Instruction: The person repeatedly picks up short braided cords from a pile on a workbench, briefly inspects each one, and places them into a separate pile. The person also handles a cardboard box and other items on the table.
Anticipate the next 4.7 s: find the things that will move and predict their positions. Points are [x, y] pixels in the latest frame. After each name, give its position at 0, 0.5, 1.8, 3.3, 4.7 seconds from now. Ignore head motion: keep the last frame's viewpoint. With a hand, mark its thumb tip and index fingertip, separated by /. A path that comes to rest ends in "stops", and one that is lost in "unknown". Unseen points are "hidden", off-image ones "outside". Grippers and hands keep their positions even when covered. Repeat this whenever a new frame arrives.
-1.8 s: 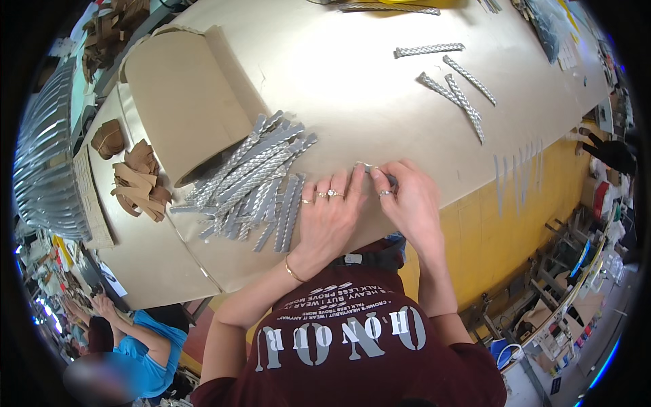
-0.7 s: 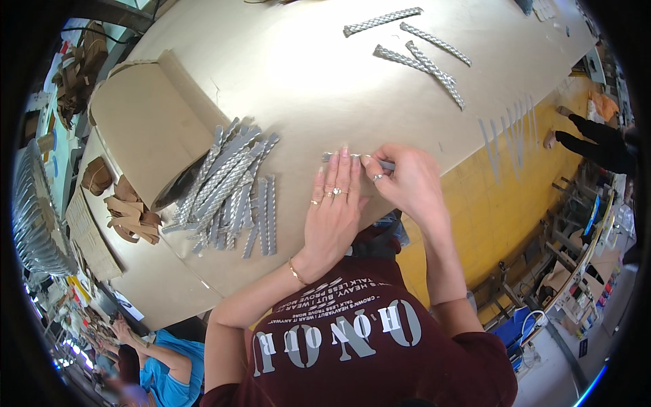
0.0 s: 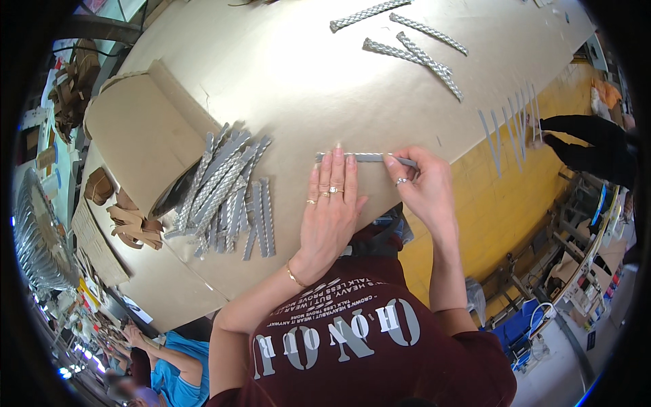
silver braided cord: [357, 156] [359, 156] [362, 155] [367, 150] [279, 204]
gray tape strip: [361, 159] [361, 159] [363, 157] [367, 153] [279, 205]
silver braided cord: [432, 65] [432, 65] [432, 65] [432, 65] [419, 62]
left hand: [362, 198]/[348, 156] [372, 194]/[372, 158] [385, 196]/[383, 154] [346, 189]/[319, 152] [324, 210]/[324, 194]
right hand: [389, 158]/[395, 160] [395, 157]/[402, 161] [408, 153]/[413, 161] [409, 166]/[426, 148] [414, 62]/[422, 54]

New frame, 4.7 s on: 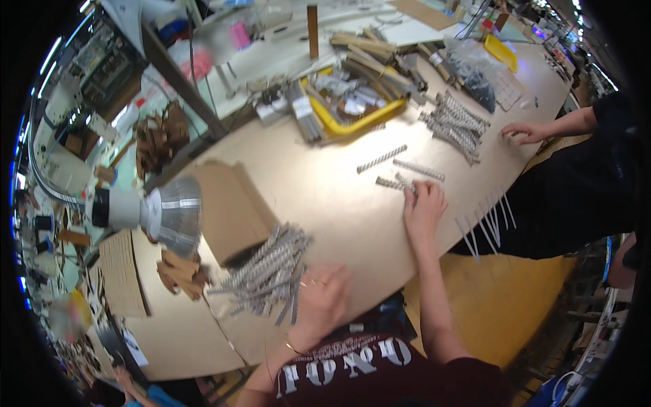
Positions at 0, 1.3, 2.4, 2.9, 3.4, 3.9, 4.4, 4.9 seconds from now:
silver braided cord: [313, 282] [268, 290] stops
gray tape strip: [313, 283] [268, 290] stops
silver braided cord: [413, 190] [384, 239] [380, 245] stops
gray tape strip: [465, 237] [465, 237] [460, 235] [386, 271] [374, 249] [375, 248] stops
left hand: [345, 290]/[346, 277] [375, 267]/[376, 237] [392, 282]/[390, 248] [365, 268]/[366, 262] [352, 258]/[348, 245] stops
right hand: [409, 191]/[415, 184] [388, 240]/[389, 235] [461, 229]/[463, 242] [382, 271]/[387, 272] [370, 249]/[374, 249] [368, 243]/[373, 246] [369, 242]/[372, 248] [380, 244]/[387, 247]

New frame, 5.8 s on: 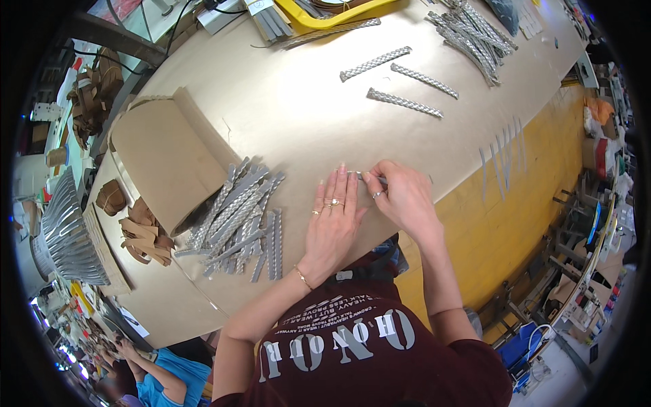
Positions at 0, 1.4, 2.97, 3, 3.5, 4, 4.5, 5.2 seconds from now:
silver braided cord: [374, 178] [374, 174] [373, 178] [374, 174] [378, 173] [374, 170] [347, 175] [362, 191]
gray tape strip: [374, 180] [377, 177] [373, 180] [374, 176] [378, 176] [374, 172] [346, 177] [362, 195]
left hand: [362, 209]/[352, 174] [370, 205]/[369, 174] [375, 205]/[382, 172] [375, 204]/[383, 171] [376, 204]/[383, 171] [363, 223]/[356, 186] [354, 245]/[346, 214] [344, 242]/[340, 221]
right hand: [370, 174]/[379, 177] [399, 177]/[404, 180] [412, 178]/[416, 184] [412, 176]/[416, 182] [435, 182]/[457, 166] [370, 203]/[403, 166] [345, 179]/[348, 167] [358, 195]/[373, 155]

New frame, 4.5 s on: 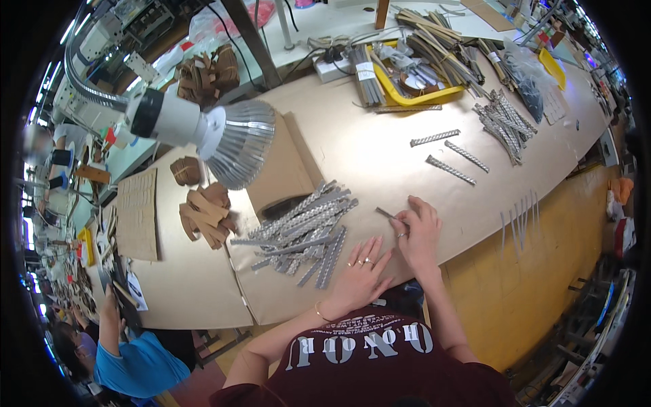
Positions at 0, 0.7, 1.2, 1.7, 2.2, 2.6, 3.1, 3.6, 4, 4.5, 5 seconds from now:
silver braided cord: [398, 220] [414, 224] [407, 228] [400, 214] stops
gray tape strip: [398, 220] [414, 224] [407, 228] [400, 215] stops
left hand: [390, 279]/[390, 251] [386, 271]/[387, 253] [388, 261]/[394, 240] [401, 247]/[413, 224] [406, 258]/[422, 234] [405, 260]/[421, 237] unknown
right hand: [397, 221]/[401, 213] [412, 222]/[426, 198] [437, 217]/[442, 196] [427, 235]/[433, 227] [429, 238]/[436, 232] [430, 239]/[436, 234] [430, 240]/[435, 234] [426, 233]/[431, 232] [422, 231]/[425, 230] [418, 225]/[424, 214] [426, 223]/[434, 217]

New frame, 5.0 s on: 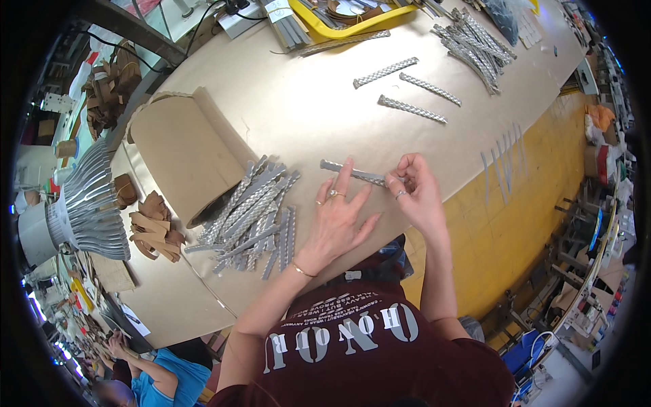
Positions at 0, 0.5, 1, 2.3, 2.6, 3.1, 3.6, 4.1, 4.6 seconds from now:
left hand: [375, 216]/[366, 184] [376, 218]/[354, 172] [375, 220]/[358, 173] [376, 223]/[375, 184] [377, 223]/[375, 184] [376, 222]/[383, 188] [374, 220]/[386, 187] [348, 193]/[336, 153] [355, 228]/[334, 192]
right hand: [391, 178]/[399, 169] [390, 184]/[402, 177] [386, 186]/[397, 183] [397, 193]/[415, 184] [396, 193]/[415, 187] [394, 195]/[413, 185] [405, 217]/[403, 190] [401, 211]/[395, 187] [388, 188]/[395, 174]

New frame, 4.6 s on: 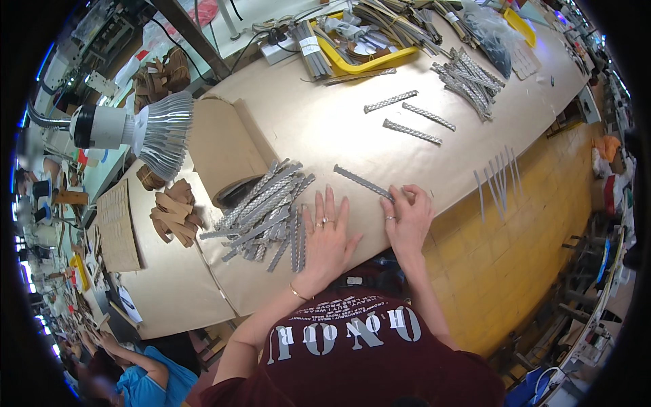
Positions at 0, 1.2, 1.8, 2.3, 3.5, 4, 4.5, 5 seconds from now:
silver braided cord: [366, 184] [318, 141] [343, 148] [397, 189] [383, 205] stops
gray tape strip: [366, 184] [318, 141] [343, 148] [397, 190] [383, 205] stops
left hand: [358, 236]/[343, 200] [323, 164]/[307, 137] [345, 170]/[333, 133] [396, 242]/[403, 205] [395, 249]/[404, 216] [400, 247]/[408, 216] [399, 246]/[406, 215] [394, 240]/[401, 214]
right hand: [390, 201]/[396, 189] [339, 189]/[368, 165] [349, 200]/[375, 178] [415, 216]/[420, 207] [418, 219]/[422, 215] [420, 218]/[426, 215] [418, 219]/[424, 217] [391, 217]/[395, 214]

